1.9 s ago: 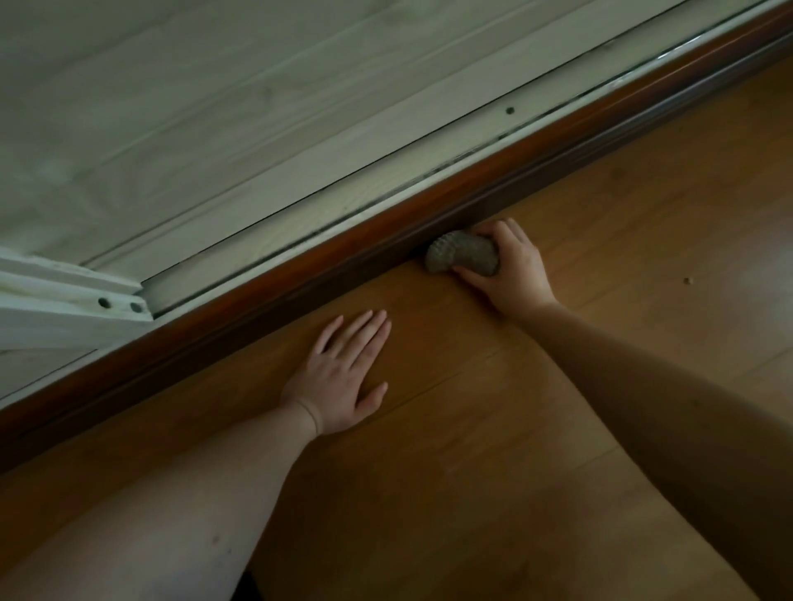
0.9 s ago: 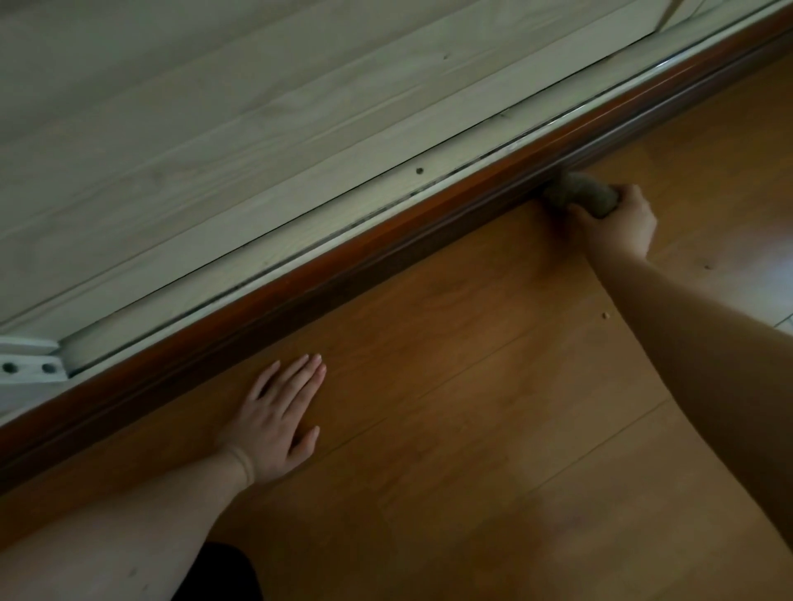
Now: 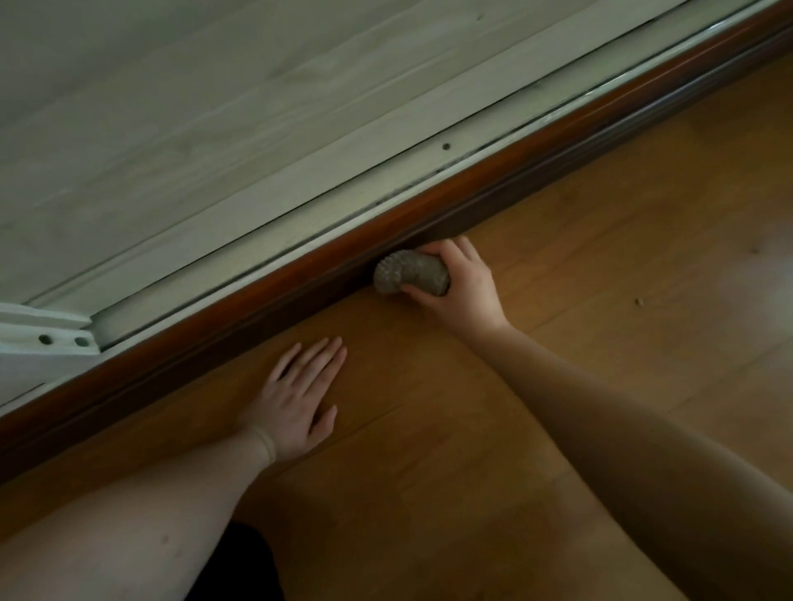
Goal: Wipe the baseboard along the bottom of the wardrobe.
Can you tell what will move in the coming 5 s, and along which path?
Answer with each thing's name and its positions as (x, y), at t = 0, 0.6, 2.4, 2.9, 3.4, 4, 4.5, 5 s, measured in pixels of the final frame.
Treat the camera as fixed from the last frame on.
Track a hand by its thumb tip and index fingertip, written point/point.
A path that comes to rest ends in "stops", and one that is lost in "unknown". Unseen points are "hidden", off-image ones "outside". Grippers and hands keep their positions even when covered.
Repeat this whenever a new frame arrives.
gray rolled cleaning cloth: (411, 270) (603, 174) (728, 170) (780, 281) (770, 278) (759, 282) stops
left hand: (336, 405)/(341, 347) (337, 405)/(342, 349) (333, 406)/(342, 351) (323, 404)/(329, 347) (498, 333)/(505, 281) (574, 275)/(574, 223) stops
right hand: (409, 288)/(420, 254) (593, 188)/(625, 165) (715, 186)/(758, 166) (760, 287)/outside (756, 287)/outside (744, 294)/(792, 272) stops

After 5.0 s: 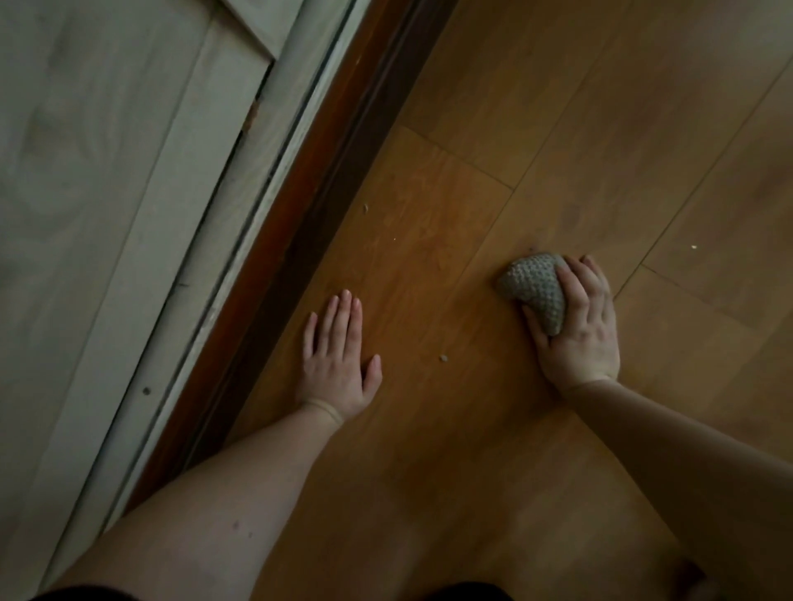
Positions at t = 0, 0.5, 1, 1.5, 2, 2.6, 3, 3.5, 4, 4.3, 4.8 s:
gray rolled cleaning cloth: (537, 285) (438, 252) (343, 264) (435, 87) (477, 26) (333, 270) (426, 84) (416, 100) (329, 220) (406, 61) outside
right hand: (528, 306)/(565, 263) (437, 272)/(452, 228) (353, 282)/(352, 243) (434, 107)/(435, 57) (473, 53)/outside (342, 285)/(331, 242) (435, 106)/(427, 48) (412, 131)/(431, 71) (332, 240)/(331, 192) (409, 90)/(408, 28) outside

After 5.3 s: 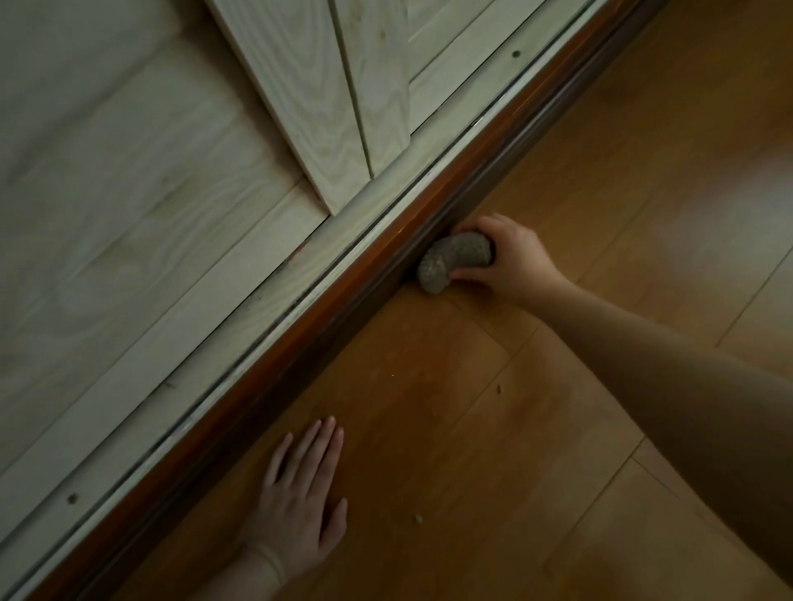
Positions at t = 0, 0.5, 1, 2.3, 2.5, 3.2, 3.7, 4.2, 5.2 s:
gray rolled cleaning cloth: (451, 255) (541, 185) (482, 216) (650, 304) (648, 306) (684, 220) (669, 168) (668, 174) (665, 165)
left hand: (347, 491)/(339, 426) (343, 500)/(337, 431) (343, 497)/(334, 430) (529, 283)/(507, 230) (540, 274)/(504, 229) (523, 282)/(500, 230) (523, 284)/(495, 235) (535, 277)/(498, 234) (521, 282)/(492, 235)
right hand: (453, 275)/(454, 233) (536, 203)/(563, 168) (484, 234)/(487, 188) (641, 321)/(673, 288) (638, 321)/(673, 287) (678, 233)/(703, 206) (668, 182)/(685, 148) (668, 188)/(687, 154) (665, 184)/(681, 156)

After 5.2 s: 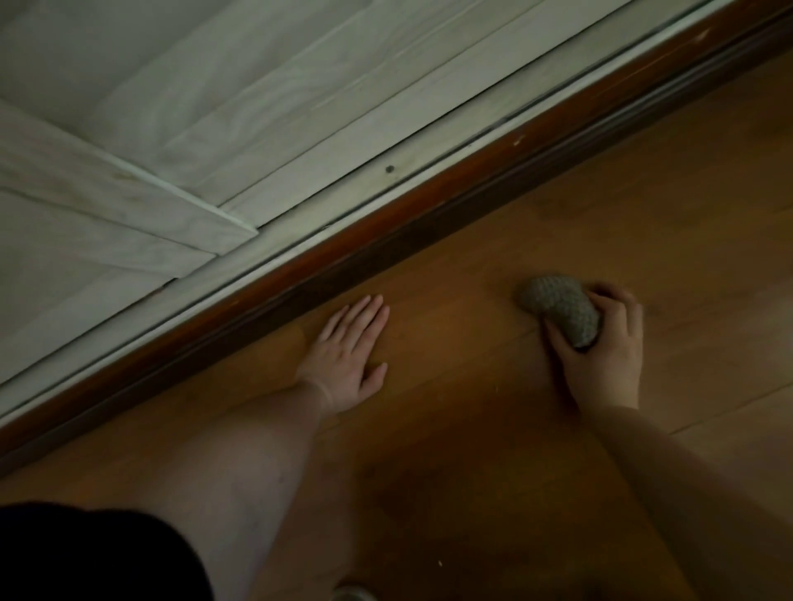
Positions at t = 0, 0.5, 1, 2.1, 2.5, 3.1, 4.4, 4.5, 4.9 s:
gray rolled cleaning cloth: (563, 302) (391, 284) (463, 242) (413, 271) (456, 240) (594, 160) (729, 97) (696, 154) (610, 214)
left hand: (383, 360)/(380, 306) (383, 360)/(380, 312) (381, 358)/(380, 306) (381, 358)/(380, 309) (381, 357)/(381, 307) (379, 355)/(379, 306) (379, 356)/(377, 310) (380, 355)/(375, 314) (530, 287)/(516, 228)
right hand: (550, 322)/(585, 298) (392, 298)/(409, 270) (461, 251)/(477, 222) (401, 288)/(420, 254) (450, 254)/(462, 220) (577, 179)/(621, 141) (711, 115)/(768, 90) (674, 168)/(726, 145) (592, 221)/(625, 193)

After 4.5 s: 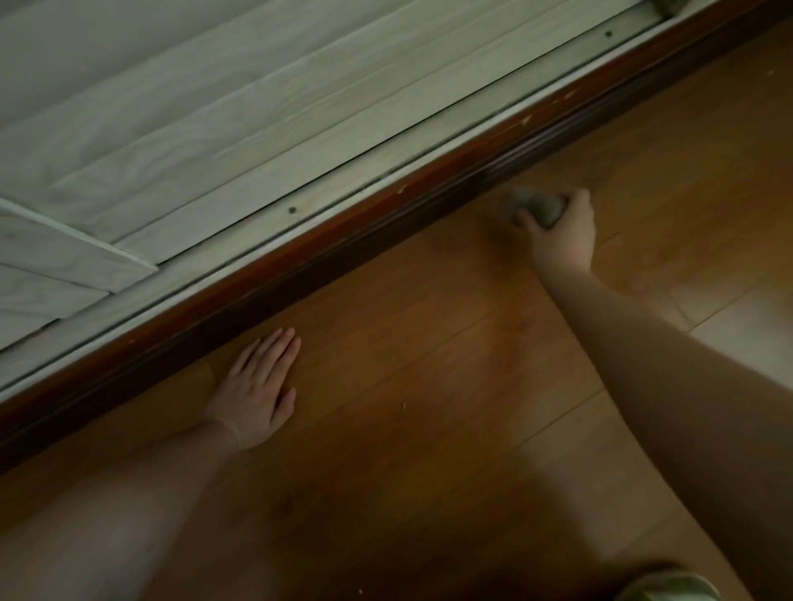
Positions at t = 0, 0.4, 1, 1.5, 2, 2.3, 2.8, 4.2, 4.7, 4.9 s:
gray rolled cleaning cloth: (535, 204) (483, 249) (466, 217) (550, 166) (626, 123) (499, 203) (533, 168) (594, 112) (673, 86) (627, 151)
left hand: (295, 386)/(289, 346) (427, 312)/(412, 262) (425, 309)/(409, 261) (419, 312)/(403, 267) stops
right hand: (521, 214)/(554, 199) (469, 255)/(492, 233) (460, 229)/(473, 200) (544, 182)/(553, 151) (617, 134)/(646, 117) (488, 216)/(508, 186) (526, 183)/(541, 152) (581, 127)/(612, 104) (657, 96)/(691, 86) (614, 160)/(644, 147)

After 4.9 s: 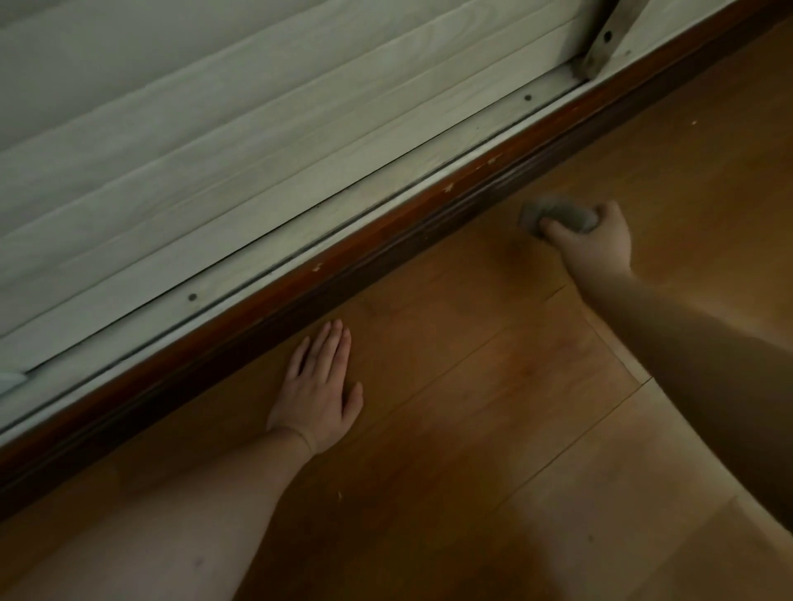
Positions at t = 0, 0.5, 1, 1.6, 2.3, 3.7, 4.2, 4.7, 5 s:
gray rolled cleaning cloth: (558, 213) (457, 398) (496, 455) hidden hidden (514, 213) (586, 160) (692, 97) (632, 153)
left hand: (359, 380)/(340, 333) (357, 377)/(341, 328) (279, 496)/(277, 503) unknown
right hand: (545, 224)/(575, 208) (447, 415)/(471, 382) (490, 478)/(506, 432) unknown

